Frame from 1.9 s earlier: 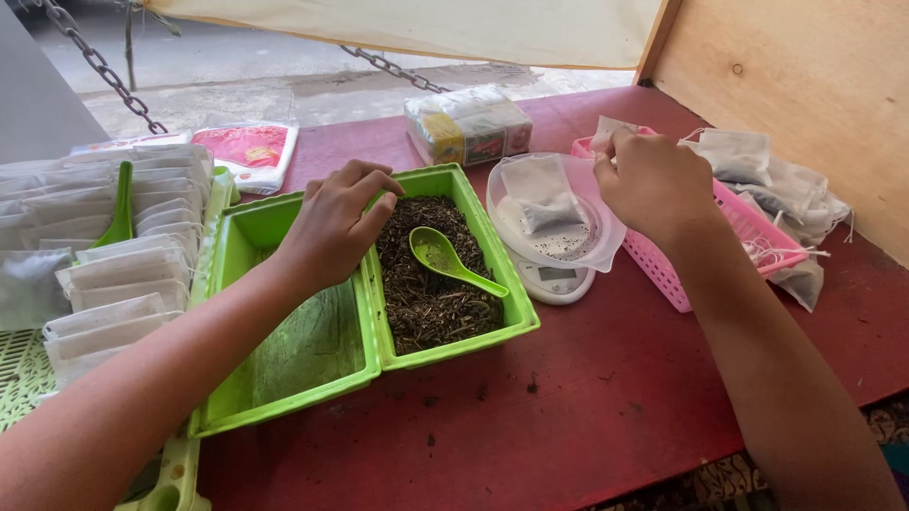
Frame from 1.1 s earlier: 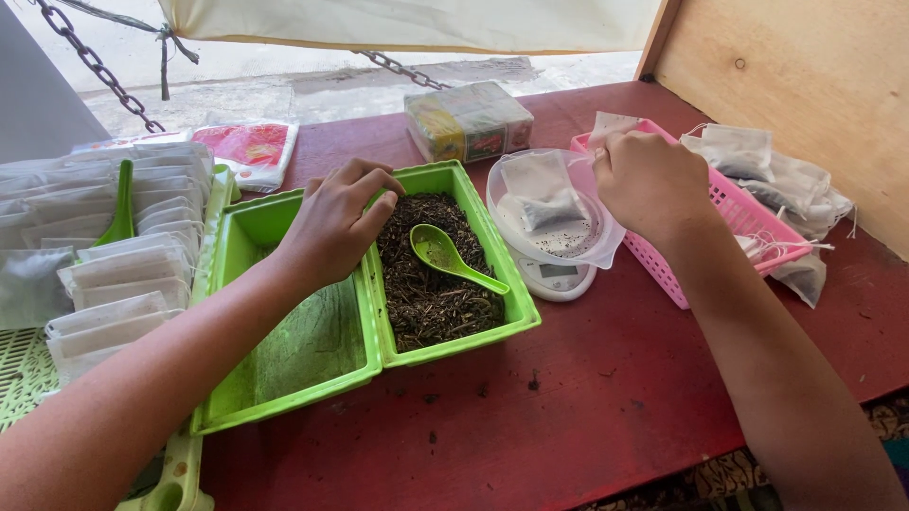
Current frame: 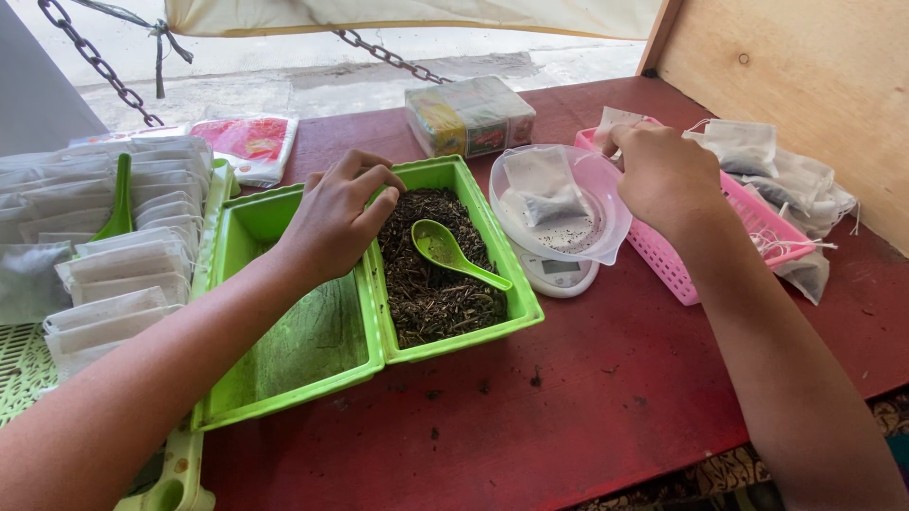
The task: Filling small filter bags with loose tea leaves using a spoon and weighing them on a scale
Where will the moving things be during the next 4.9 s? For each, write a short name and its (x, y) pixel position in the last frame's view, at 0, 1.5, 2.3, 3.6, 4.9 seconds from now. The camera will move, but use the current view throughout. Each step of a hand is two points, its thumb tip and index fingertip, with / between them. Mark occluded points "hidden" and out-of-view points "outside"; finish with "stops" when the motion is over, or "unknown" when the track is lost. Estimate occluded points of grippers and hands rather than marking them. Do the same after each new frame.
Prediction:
left hand: (395, 193)/(399, 196) (396, 191)/(402, 196) (394, 193)/(400, 195) (395, 194)/(399, 193) (507, 199)/(507, 190)
right hand: (637, 165)/(608, 162) (630, 153)/(611, 149) (632, 153)/(610, 151) (625, 152)/(605, 156) (582, 155)/(583, 158)

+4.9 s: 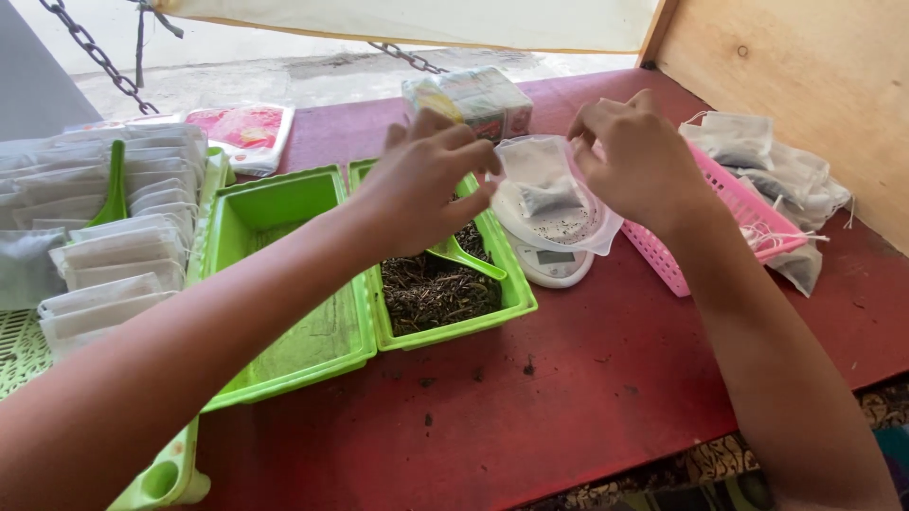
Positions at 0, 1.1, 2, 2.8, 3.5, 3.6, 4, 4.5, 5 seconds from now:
tea-filled white filter bag: (541, 179) (575, 107) (514, 130) (240, 193) (245, 195) stops
left hand: (499, 186)/(500, 178) (575, 117)/(544, 76) (512, 126)/(504, 123) (207, 194)/(211, 184) (216, 192)/(205, 158) (218, 195)/(197, 148) (245, 206)/(222, 204) (262, 229)/(256, 220) (547, 204)/(537, 198)
right hand: (575, 144)/(576, 148) (598, 109)/(606, 102) (538, 149)/(533, 127) (232, 228)/(263, 224) (265, 228)/(275, 177) (277, 219)/(278, 198) (214, 248)/(238, 235) (442, 114)/(435, 109) (674, 190)/(661, 183)

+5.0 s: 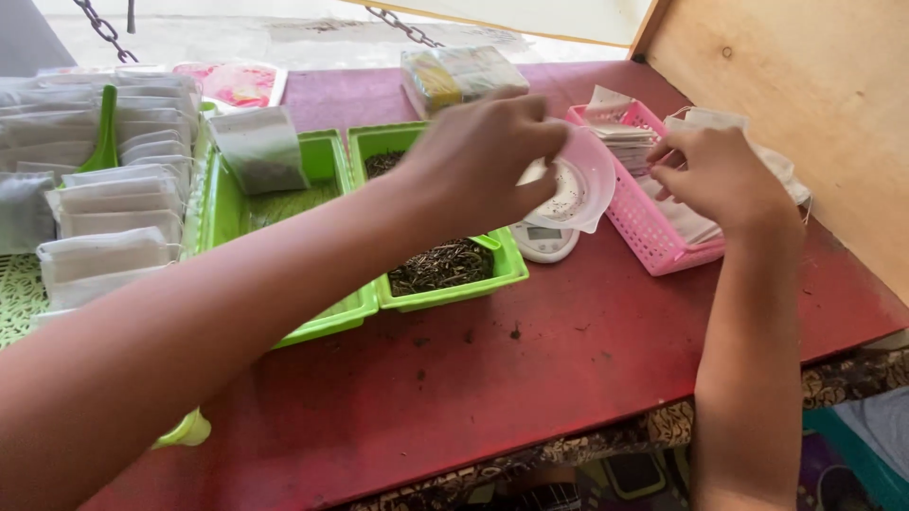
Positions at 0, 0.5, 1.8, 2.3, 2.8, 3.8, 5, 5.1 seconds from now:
white drawstring filter bag: (685, 216) (680, 208) (474, 141) (444, 189) (419, 203) (395, 173) (406, 195) (406, 194)
left hand: (548, 172)/(539, 167) (659, 170)/(650, 164) (417, 157)/(410, 162) (444, 225)/(406, 210) (417, 212)/(395, 225) (395, 188)/(381, 206) (411, 209)/(395, 223) (411, 209)/(393, 224)
right hand: (660, 172)/(648, 165) (659, 178)/(660, 183) (513, 130)/(541, 65) (446, 170)/(462, 166) (435, 199)/(413, 177) (437, 198)/(421, 208) (433, 202)/(454, 187) (436, 197)/(461, 200)

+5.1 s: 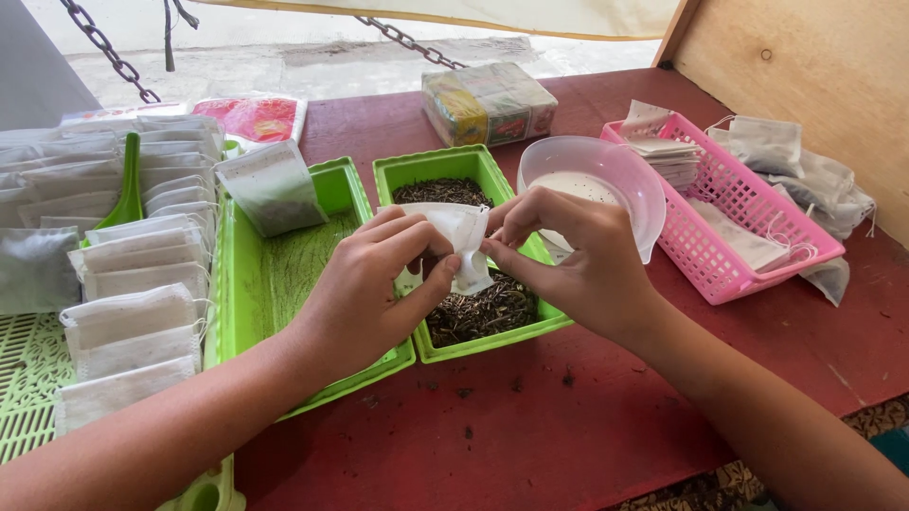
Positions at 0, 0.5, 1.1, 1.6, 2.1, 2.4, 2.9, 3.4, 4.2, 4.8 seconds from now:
white drawstring filter bag: (452, 243) (446, 245) (451, 223) (451, 234) (441, 242) (424, 225) (404, 213) (409, 226) stops
green plastic spoon: (524, 270) (524, 270) (524, 270) (524, 270) (524, 270) (524, 270) (471, 238) (468, 211) (478, 184) (480, 218)
left hand: (458, 260)/(438, 277) (481, 295)/(446, 193) (398, 262)/(434, 181) (475, 292)/(463, 187) (472, 275)/(461, 215) (461, 253)/(435, 200) (439, 236)/(420, 170) (449, 245)/(413, 202) (440, 243)/(409, 157) (440, 244)/(411, 169)
right hand: (484, 244)/(513, 247) (488, 248)/(473, 236) (496, 237)/(492, 215) (486, 253)/(478, 234) (487, 237)/(474, 248) (494, 263)/(496, 235) (510, 252)/(510, 230) (503, 180)/(505, 168) (504, 185)/(502, 175) (544, 196)/(497, 192)

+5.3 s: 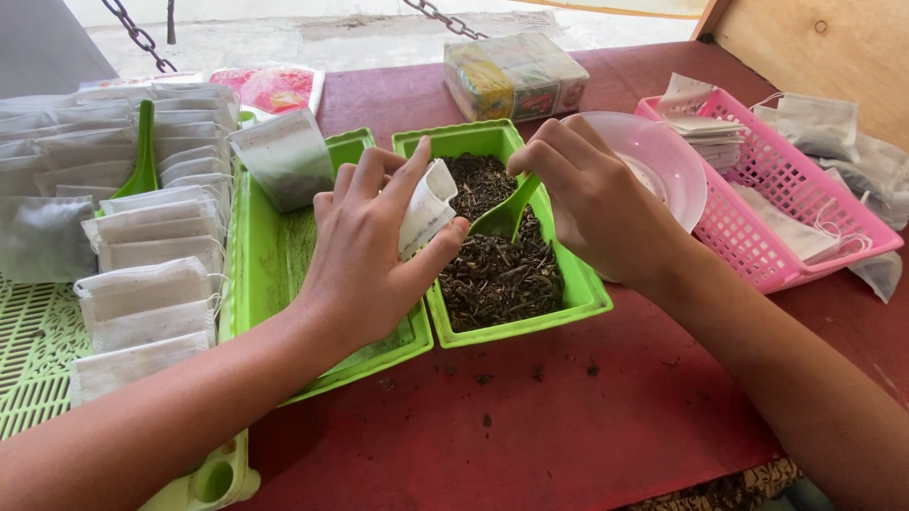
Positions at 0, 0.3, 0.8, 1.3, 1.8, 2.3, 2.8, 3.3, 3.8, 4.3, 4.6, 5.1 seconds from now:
white drawstring filter bag: (426, 207) (430, 211) (431, 215) (433, 215) (431, 216) (426, 212) (425, 210) (424, 206) (401, 185) (402, 186) (404, 186) (409, 193)
green plastic spoon: (513, 209) (522, 207) (528, 202) (510, 232) (507, 237) (500, 243) (518, 215) (501, 199) (483, 226) (489, 237) (489, 187) (479, 196)
left hand: (462, 227)/(431, 142) (464, 230)/(437, 149) (466, 234)/(440, 153) (469, 234)/(441, 155) (468, 233)/(440, 153) (464, 225)/(435, 151) (462, 225)/(435, 153) (458, 220)/(430, 145) (429, 195)/(400, 113) (431, 196)/(406, 117) (430, 196)/(406, 119) (442, 210)/(417, 125)
right hand: (556, 179)/(516, 174) (556, 162)/(532, 155) (554, 160)/(532, 153) (523, 186)/(506, 180) (514, 240)/(511, 217) (512, 229)/(514, 216) (532, 185)/(536, 183) (517, 187)/(525, 176) (501, 236)/(513, 214) (507, 244)/(518, 231) (504, 190)/(498, 173) (512, 202)/(486, 184)

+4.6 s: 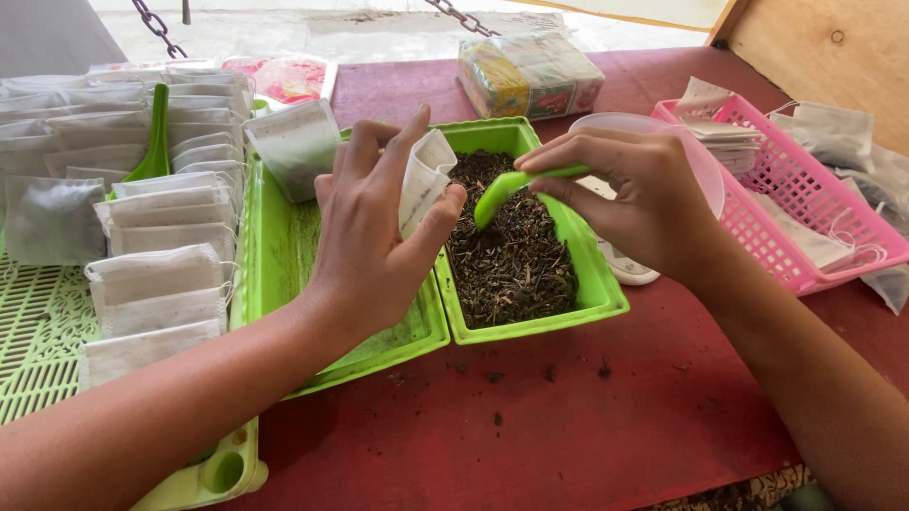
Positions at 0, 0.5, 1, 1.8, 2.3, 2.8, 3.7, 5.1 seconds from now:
white drawstring filter bag: (426, 180) (431, 188) (433, 189) (434, 191) (433, 193) (447, 221) (451, 233) (446, 209)
green plastic spoon: (511, 185) (499, 194) (514, 216) (521, 239) (514, 231) (536, 200) (512, 224) (523, 179)
left hand: (453, 192)/(430, 112) (464, 206)/(441, 119) (467, 206)/(442, 123) (468, 209)/(445, 126) (467, 208)/(444, 125) (480, 238)/(465, 164) (483, 262)/(489, 192) (475, 222)/(493, 139)
right hand: (526, 188)/(522, 170) (532, 201)/(507, 182) (570, 200)/(523, 195) (526, 226)/(532, 223) (526, 214)/(541, 213) (559, 171)/(569, 180) (519, 224)/(539, 218) (550, 175)/(579, 191)

